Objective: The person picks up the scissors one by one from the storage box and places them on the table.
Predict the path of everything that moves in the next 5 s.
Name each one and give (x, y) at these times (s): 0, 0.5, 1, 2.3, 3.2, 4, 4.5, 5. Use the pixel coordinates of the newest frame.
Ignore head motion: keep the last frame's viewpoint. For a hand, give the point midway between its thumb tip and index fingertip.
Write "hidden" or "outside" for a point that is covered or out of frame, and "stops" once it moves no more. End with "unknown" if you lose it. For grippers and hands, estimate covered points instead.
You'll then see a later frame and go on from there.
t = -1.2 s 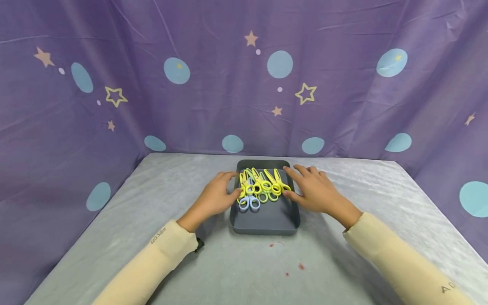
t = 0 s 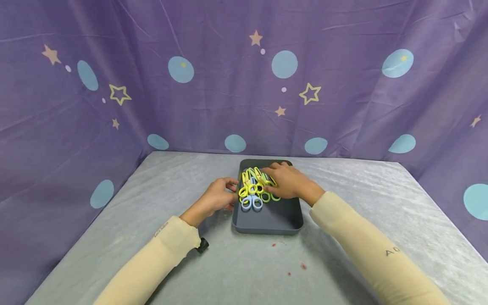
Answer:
yellow scissors: (262, 179) (262, 179) (261, 182) (260, 182) (268, 180) (276, 166) (290, 158) (305, 155)
right hand: (257, 180) (251, 187) (250, 190) (255, 191) (260, 193) (266, 181) (277, 173) (290, 168)

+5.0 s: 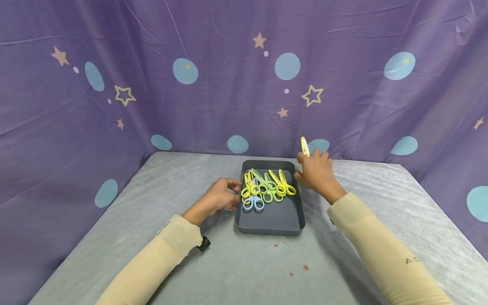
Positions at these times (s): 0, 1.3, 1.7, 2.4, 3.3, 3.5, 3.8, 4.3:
yellow scissors: (307, 156) (306, 171) (306, 174) (307, 177) stops
right hand: (293, 168) (295, 180) (296, 183) (296, 177) (283, 170) (278, 173) (269, 177) (256, 185)

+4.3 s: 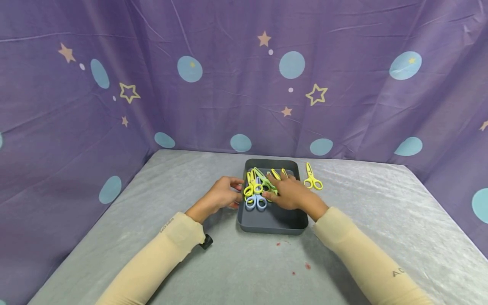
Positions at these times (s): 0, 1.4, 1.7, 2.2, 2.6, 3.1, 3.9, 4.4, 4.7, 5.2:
yellow scissors: (285, 175) (278, 177) (277, 177) (278, 177) (278, 177) (276, 177) (276, 172) (280, 167) (287, 165) (306, 162)
right hand: (259, 184) (261, 185) (262, 184) (266, 187) (265, 188) (265, 191) (265, 186) (269, 180) (276, 178) (293, 174)

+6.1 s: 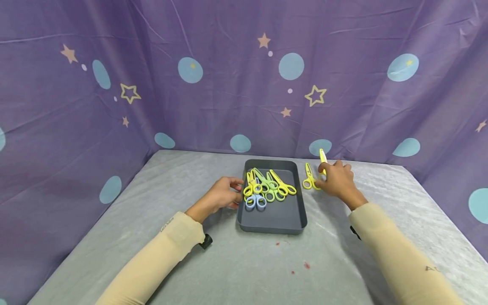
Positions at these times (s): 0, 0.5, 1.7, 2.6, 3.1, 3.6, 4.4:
yellow scissors: (325, 166) (330, 172) (328, 180) stops
right hand: (313, 177) (319, 182) (317, 188) (308, 176) (294, 173) (276, 174) (259, 185)

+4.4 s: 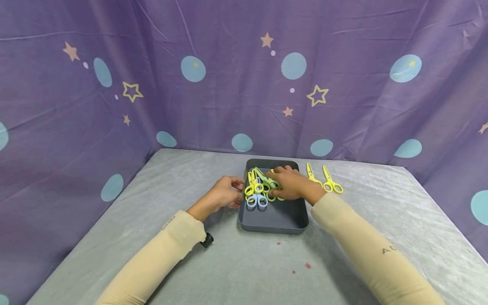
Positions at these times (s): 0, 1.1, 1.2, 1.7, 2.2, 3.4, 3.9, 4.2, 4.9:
light green scissors: (266, 180) (269, 182) (269, 182) (270, 183) (271, 183) (273, 176) (278, 172) (287, 167) (312, 161)
right hand: (261, 184) (259, 193) (260, 193) (262, 194) (263, 194) (264, 191) (269, 185) (276, 181) (297, 172)

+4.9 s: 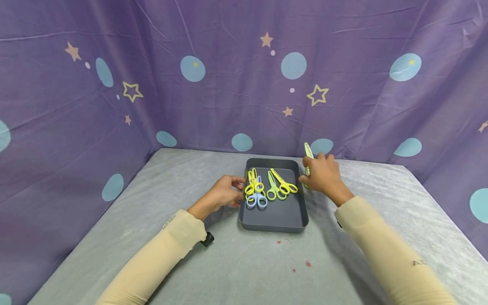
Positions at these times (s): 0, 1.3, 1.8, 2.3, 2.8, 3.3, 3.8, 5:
light green scissors: (312, 160) (346, 168) (351, 176) (349, 179) (347, 180) (346, 180) hidden (349, 182)
right hand: (298, 172) (332, 179) (339, 187) (339, 188) (338, 189) (333, 183) (325, 177) (279, 173)

